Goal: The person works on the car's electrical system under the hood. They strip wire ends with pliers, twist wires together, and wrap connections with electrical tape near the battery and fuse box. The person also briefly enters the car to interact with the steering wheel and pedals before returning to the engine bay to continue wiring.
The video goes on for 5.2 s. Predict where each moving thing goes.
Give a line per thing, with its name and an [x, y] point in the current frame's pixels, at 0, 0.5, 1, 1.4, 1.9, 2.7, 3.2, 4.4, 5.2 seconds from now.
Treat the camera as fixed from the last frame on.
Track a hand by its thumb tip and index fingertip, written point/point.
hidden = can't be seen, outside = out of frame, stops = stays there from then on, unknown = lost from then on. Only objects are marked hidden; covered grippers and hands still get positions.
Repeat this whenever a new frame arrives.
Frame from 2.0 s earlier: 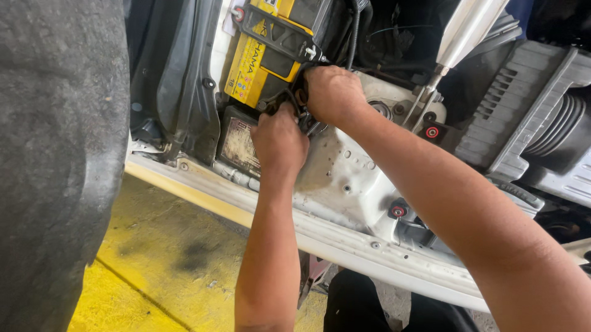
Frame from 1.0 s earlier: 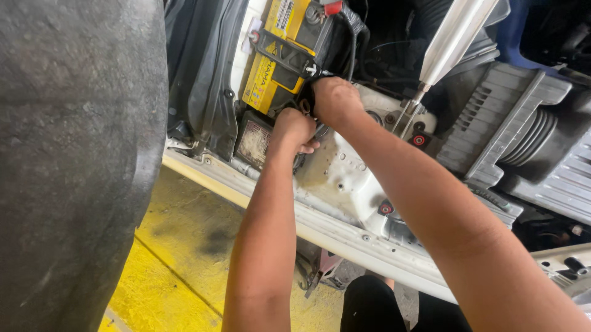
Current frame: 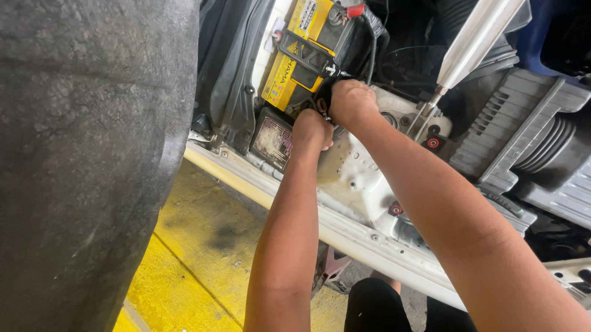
thin blue wire: [336, 130] [338, 131] [340, 129] [338, 126] [335, 132] [334, 129] [328, 135] [330, 127] [297, 126]
left hand: [330, 130]/[328, 139] [328, 127]/[328, 133] [327, 128]/[326, 132] [322, 121]/[321, 123] [327, 124]/[319, 123] [320, 124]/[319, 126] [324, 123]/[324, 131] [323, 119]/[312, 115] [285, 141]/[284, 132]

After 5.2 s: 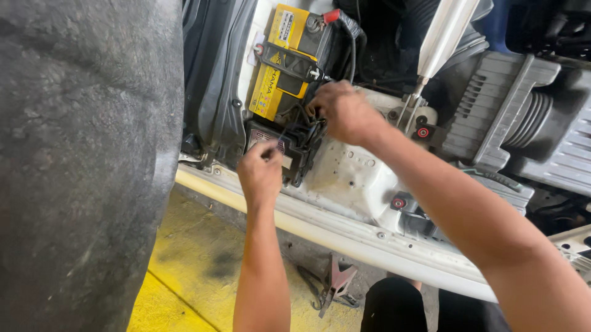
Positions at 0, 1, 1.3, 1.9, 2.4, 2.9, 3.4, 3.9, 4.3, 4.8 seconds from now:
green-handled pliers: [485, 177] [485, 177] [485, 177] [485, 177] [485, 177] [440, 198] [332, 186] [295, 162] [289, 166] [296, 186]
thin blue wire: [286, 133] [292, 161] [292, 149] [264, 130] [276, 137] [290, 144] [295, 143] [290, 148] [287, 155] [294, 148]
left hand: [276, 149]/[274, 140] [275, 188]/[280, 178] [264, 177]/[267, 172] [246, 128]/[244, 116] [272, 142]/[269, 131] [272, 131]/[276, 125] [284, 131]/[290, 127] [278, 136]/[287, 135] [275, 143]/[283, 139] [296, 155]/[300, 146]
right hand: [333, 109]/[322, 99] [375, 76]/[377, 71] [373, 69]/[378, 68] [285, 140]/[291, 139] [290, 146]/[294, 140] [440, 198]/[466, 173] [339, 188]/[361, 181] [308, 165]/[321, 151] [299, 165]/[323, 162] [311, 188]/[327, 180]

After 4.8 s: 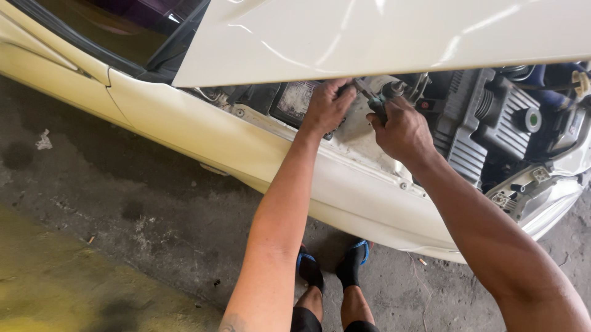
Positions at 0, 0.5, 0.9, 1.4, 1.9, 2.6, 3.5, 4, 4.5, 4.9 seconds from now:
green-handled pliers: [374, 101] [381, 105] [531, 233] [375, 108] [367, 106] [373, 104] [393, 104] [376, 100] [412, 110] [385, 102]
left hand: [354, 89]/[355, 83] [357, 95]/[352, 102] [345, 74]/[349, 73] [347, 81]/[347, 69] [346, 83]/[346, 77] [347, 82]/[353, 83] [359, 89]/[356, 79] [350, 78]/[345, 71] [352, 74]/[346, 62] [352, 78]/[351, 74]
right hand: [369, 119]/[382, 113] [384, 117]/[397, 114] [532, 215]/[522, 206] [369, 123]/[382, 124] [356, 118]/[373, 126] [360, 113]/[373, 116] [380, 111]/[384, 96] [360, 110]/[372, 111] [395, 121]/[399, 109] [381, 123]/[380, 109]

